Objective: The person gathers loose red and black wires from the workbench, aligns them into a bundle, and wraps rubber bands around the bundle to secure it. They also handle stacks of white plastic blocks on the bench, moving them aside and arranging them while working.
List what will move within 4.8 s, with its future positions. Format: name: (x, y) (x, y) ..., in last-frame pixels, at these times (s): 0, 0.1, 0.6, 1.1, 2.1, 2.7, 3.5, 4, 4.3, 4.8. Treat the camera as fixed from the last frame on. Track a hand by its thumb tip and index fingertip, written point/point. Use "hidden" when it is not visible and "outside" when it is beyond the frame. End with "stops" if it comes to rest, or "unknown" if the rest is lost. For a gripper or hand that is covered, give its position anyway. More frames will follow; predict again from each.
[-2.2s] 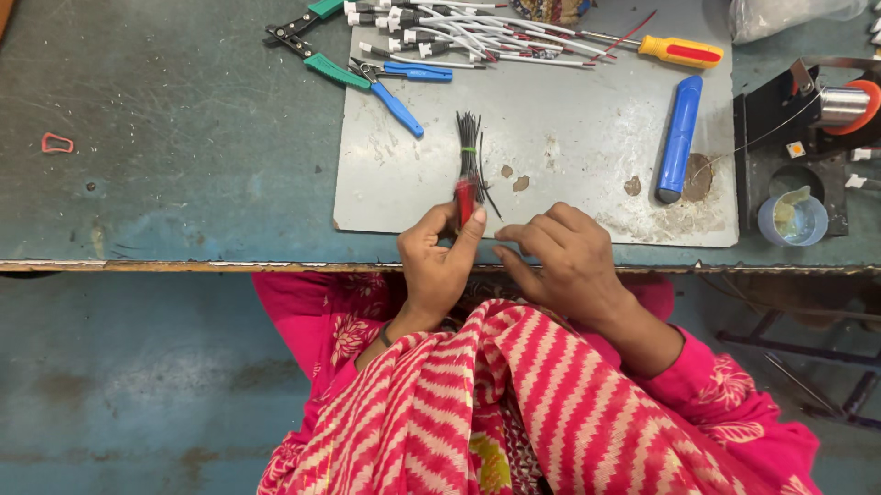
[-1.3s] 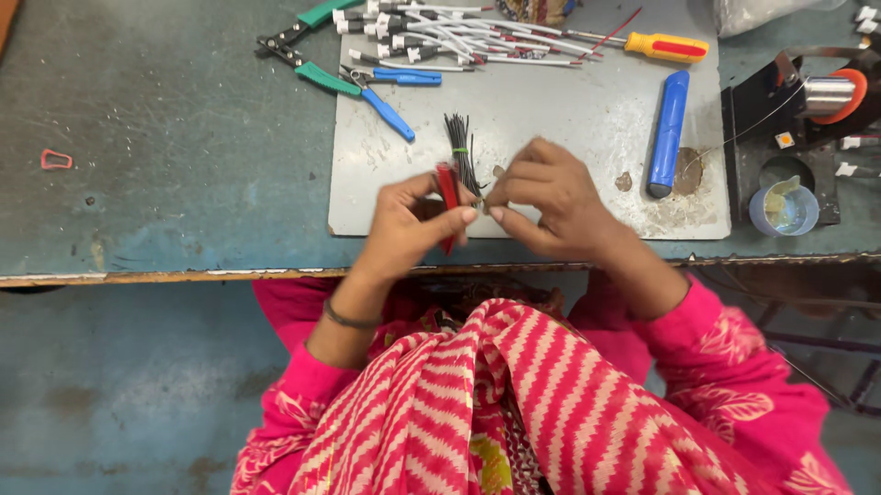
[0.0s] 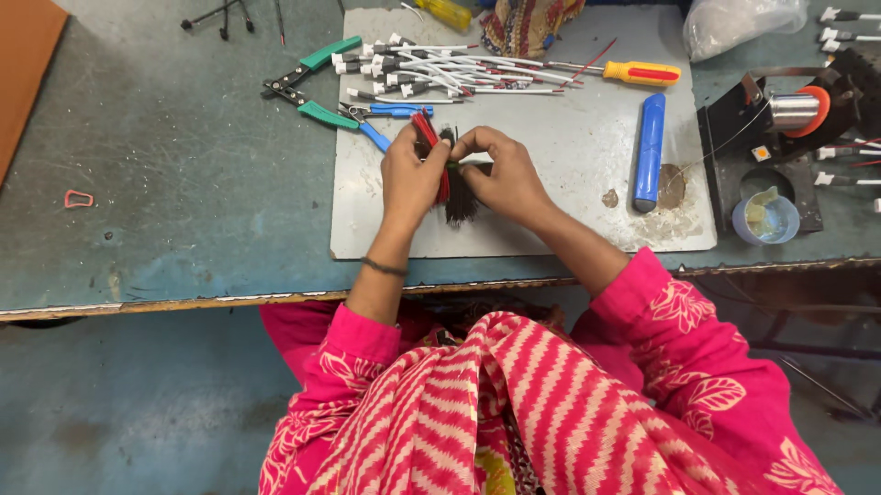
red wire bundle: (434, 151) (427, 146) (424, 160) (432, 207) (421, 219) (436, 214) (445, 213) (448, 224) stops
black wire bundle: (457, 176) (454, 174) (458, 186) (466, 187) (434, 214) (444, 216) (456, 222) (456, 231) (456, 244) (433, 229)
yellow rubber band: hidden hidden hidden (432, 212) (422, 220) (437, 218) (451, 224) (454, 224) (453, 245) (452, 229)
left hand: (445, 142)/(435, 141) (444, 144)/(434, 139) (446, 159)/(436, 158) (414, 173)/(444, 183) (397, 190)/(427, 195) (414, 185)/(448, 191) (463, 231)/(423, 167) (449, 221)/(453, 188) (455, 246)/(460, 198) (434, 222)/(452, 202)
right hand: (465, 168)/(458, 153) (461, 167)/(458, 154) (453, 201)/(466, 148) (466, 200)/(472, 161) (461, 200)/(463, 200) (455, 227)/(452, 214) (467, 222)/(468, 213) (463, 226)/(464, 220) stops

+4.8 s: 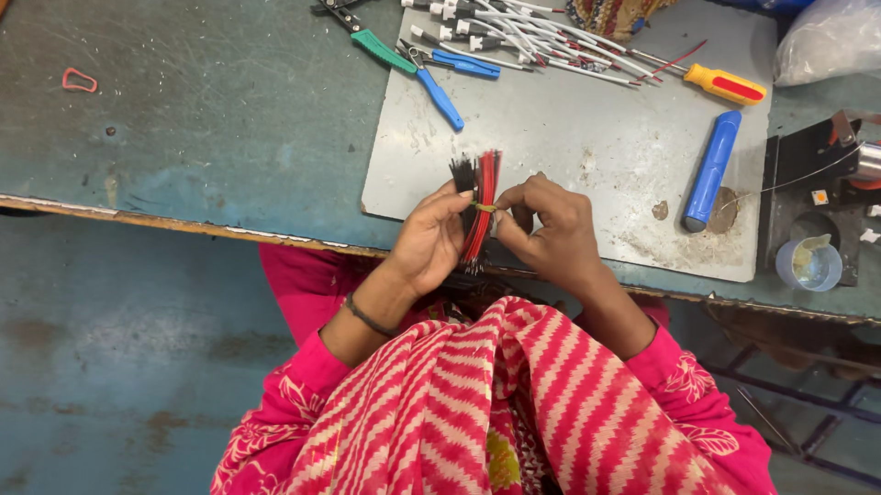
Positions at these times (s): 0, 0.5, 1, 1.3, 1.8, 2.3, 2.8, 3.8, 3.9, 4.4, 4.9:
red wire bundle: (483, 206) (484, 195) (486, 214) (490, 201) (487, 189) (496, 198) (505, 197) (575, 244) (568, 224) (560, 206) (553, 197)
black wire bundle: (465, 203) (468, 202) (470, 211) (471, 208) (479, 215) (475, 220) (482, 213) (536, 256) (532, 243) (535, 239) (523, 217)
yellow rubber band: (485, 208) (484, 204) (489, 221) (493, 203) (490, 190) (493, 213) (530, 231) (623, 210) (606, 230) (603, 213) (573, 199)
left hand: (468, 196)/(489, 179) (491, 202)/(504, 198) (466, 172)/(497, 189) (470, 169)/(494, 186) (471, 159)/(501, 178) (505, 219)/(510, 206) (507, 217)/(518, 196) (571, 273)/(571, 238) (560, 261)/(562, 215) (516, 245)/(550, 195) (514, 230)/(512, 221)
right hand: (497, 213)/(503, 207) (496, 213)/(498, 197) (509, 221)/(507, 211) (519, 205)/(516, 195) (500, 196)/(507, 188) (509, 219)/(514, 209) (546, 238)/(550, 238) (632, 235)/(590, 189) (651, 246)/(582, 179) (598, 257)/(566, 168) (555, 220)/(544, 166)

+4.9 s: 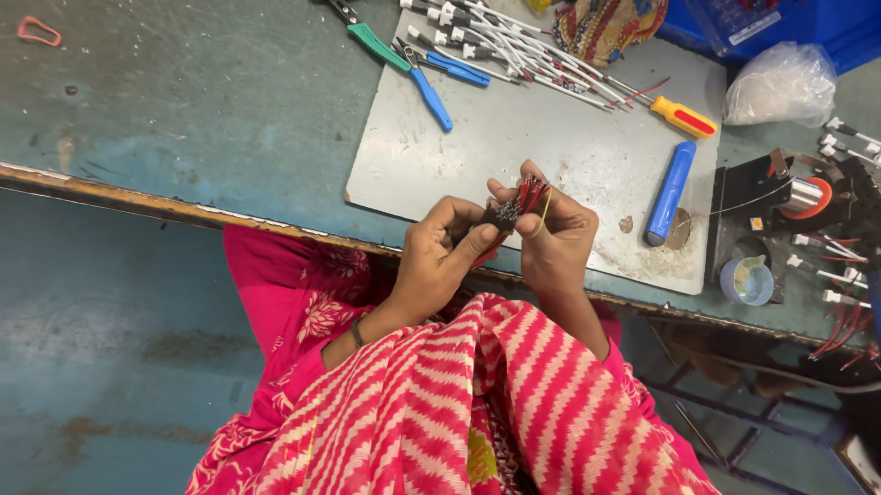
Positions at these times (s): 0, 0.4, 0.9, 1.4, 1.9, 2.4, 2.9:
red wire bundle: (527, 203) (511, 218) (503, 211) (504, 201) (483, 180) (487, 167) (493, 166)
black wire bundle: (498, 220) (442, 203) (445, 212) (428, 178) (462, 174) (472, 165) (485, 165)
yellow rubber band: (545, 208) (542, 218) (527, 203) (529, 195) (509, 176) (500, 183) (491, 177)
left hand: (489, 231)/(487, 224) (456, 206)/(465, 200) (453, 191)/(467, 194) (431, 148)/(448, 145) (469, 178)/(482, 158) (476, 181)/(469, 138) (485, 194)/(476, 138)
right hand: (528, 224)/(520, 175) (535, 216)/(526, 180) (518, 193)/(512, 176) (518, 184)/(513, 158) (493, 169)/(500, 143) (478, 182)/(484, 148) (470, 182)/(475, 150)

